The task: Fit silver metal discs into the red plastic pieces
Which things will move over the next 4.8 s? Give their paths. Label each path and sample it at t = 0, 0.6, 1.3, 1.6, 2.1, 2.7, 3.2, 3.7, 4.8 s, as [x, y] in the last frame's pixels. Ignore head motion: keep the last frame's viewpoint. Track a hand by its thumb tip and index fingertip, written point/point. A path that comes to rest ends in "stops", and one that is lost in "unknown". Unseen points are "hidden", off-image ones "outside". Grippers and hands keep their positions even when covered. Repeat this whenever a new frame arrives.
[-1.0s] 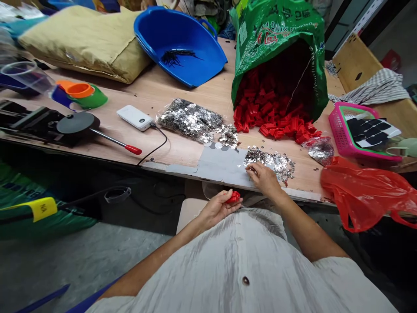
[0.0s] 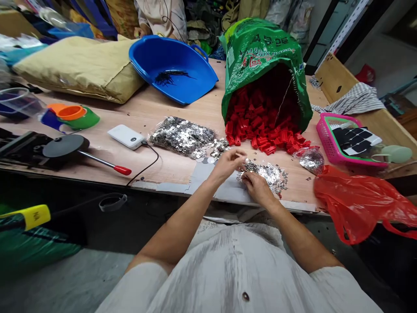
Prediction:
red plastic piece: hidden hidden [240, 181] [238, 189] [237, 192] [235, 192] [237, 198] [237, 198] [241, 206]
left hand: [248, 159]/[248, 156] [255, 150]/[255, 146] [244, 186]/[241, 168] [246, 196]/[241, 183] [243, 191]/[237, 185] [243, 197]/[237, 186] [246, 203]/[240, 191] [247, 205]/[239, 193] [248, 213]/[248, 202]
right hand: [244, 179]/[241, 179] [278, 180]/[275, 179] [267, 190]/[265, 187] [263, 189]/[263, 190] [258, 190]/[258, 190] [254, 197]/[250, 196] [250, 198]/[244, 197] [250, 196]/[246, 194] [248, 204]/[252, 202]

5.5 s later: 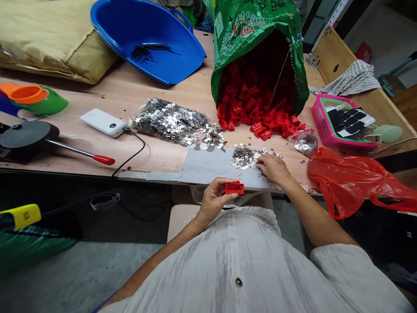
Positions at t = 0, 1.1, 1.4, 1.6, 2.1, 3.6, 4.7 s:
red plastic piece: [235, 188] [234, 184] [234, 183] [234, 184] [224, 177] [225, 181] [219, 197]
small yellow-handled metal tool: hidden [253, 178] [254, 178] [254, 179] [243, 180] hidden hidden
left hand: [239, 196]/[233, 184] [240, 190]/[234, 180] [240, 189]/[232, 179] [240, 190]/[233, 179] [228, 183]/[230, 171] [224, 179]/[222, 181] [222, 195]/[217, 194]
right hand: [259, 165]/[259, 165] [243, 179]/[241, 177] [244, 180]/[242, 178] [243, 181]/[242, 178] [240, 183]/[235, 176] [239, 187]/[231, 175] [264, 144]/[267, 136]

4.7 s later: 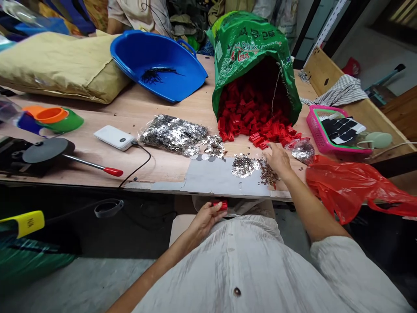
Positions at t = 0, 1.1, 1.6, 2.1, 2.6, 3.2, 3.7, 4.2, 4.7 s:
red plastic piece: [265, 145] [232, 202] [230, 195] [232, 195] [233, 195] [235, 197] stops
left hand: [223, 203]/[218, 203] [233, 196]/[236, 194] [237, 199]/[233, 186] [239, 200]/[233, 192] [240, 202]/[235, 189] [233, 193]/[238, 193] [234, 193]/[238, 195] [234, 193]/[239, 194] [233, 193]/[238, 191]
right hand: [263, 152]/[266, 145] [265, 183]/[261, 179] [263, 179]/[262, 179] [262, 180]/[259, 179] [259, 181]/[258, 180] [244, 190]/[242, 191] [245, 194]/[241, 194] [245, 196]/[240, 196] [244, 194]/[245, 197]

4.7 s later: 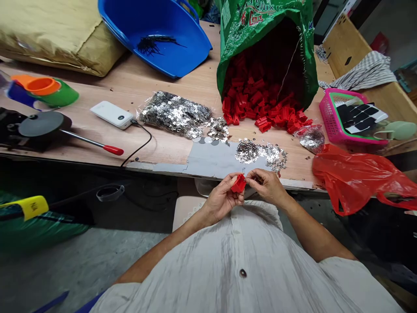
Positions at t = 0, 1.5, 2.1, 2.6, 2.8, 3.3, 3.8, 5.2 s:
red plastic piece: [238, 183] [241, 187] [242, 187] [240, 189] [237, 185] [234, 180] [236, 173] [230, 169]
left hand: [236, 178]/[241, 176] [241, 180]/[246, 178] [240, 194]/[245, 183] [239, 193]/[241, 185] [236, 189]/[239, 181] [233, 184]/[235, 169] [237, 175]/[237, 160] [236, 177]/[238, 168]
right hand: [247, 180]/[248, 183] [245, 182]/[253, 180] [247, 186]/[252, 182] [254, 179]/[252, 174] [264, 156]/[261, 155] [259, 154]/[259, 155] [250, 174]/[246, 176] [243, 177]/[238, 175]

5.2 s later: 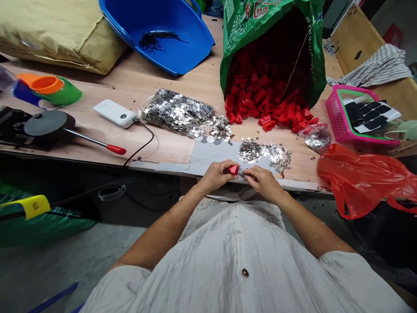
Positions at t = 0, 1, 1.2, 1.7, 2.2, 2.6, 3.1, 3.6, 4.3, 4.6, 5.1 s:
red plastic piece: [233, 170] [232, 177] [235, 178] [234, 182] hidden hidden hidden hidden hidden hidden hidden
red plastic piece: hidden hidden hidden hidden [267, 125] [272, 128] [239, 179] stops
left hand: [239, 178]/[241, 168] [233, 172]/[230, 175] [232, 171]/[232, 175] [232, 177]/[230, 182] [231, 187]/[225, 184] [241, 189]/[242, 181] [241, 183]/[243, 174] [245, 185]/[238, 174] [247, 187]/[244, 174] stops
right hand: [246, 177]/[241, 175] [245, 182]/[238, 168] [242, 182]/[234, 172] [246, 166]/[239, 163] [263, 131]/[270, 119] [269, 133]/[269, 125] [252, 177]/[250, 170] [276, 166]/[274, 166] [250, 178]/[249, 180] [249, 180]/[245, 180] [249, 182]/[245, 182]

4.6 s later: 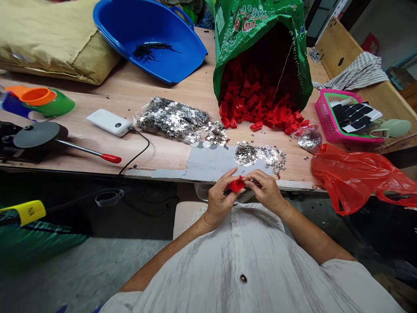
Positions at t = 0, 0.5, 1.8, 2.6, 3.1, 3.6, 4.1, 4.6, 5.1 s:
red plastic piece: [237, 184] [234, 183] [235, 186] [232, 185] [232, 183] [232, 176] [233, 174] [234, 175] [228, 174]
small yellow-handled metal tool: [255, 182] [253, 184] [257, 184] hidden hidden hidden [251, 174] [254, 177] [246, 178]
left hand: [243, 190]/[240, 178] [243, 189]/[238, 178] [238, 195]/[232, 183] [235, 191]/[231, 179] [236, 189]/[230, 178] [234, 179]/[230, 167] [235, 177]/[232, 162] [237, 180]/[234, 165] [233, 181]/[234, 170]
right hand: [246, 182]/[242, 182] [245, 184]/[242, 184] [249, 186]/[249, 182] [253, 160]/[250, 161] [249, 162]/[249, 164] [252, 163]/[250, 161] [244, 176]/[238, 176] [243, 183]/[238, 175] [243, 180]/[237, 176]

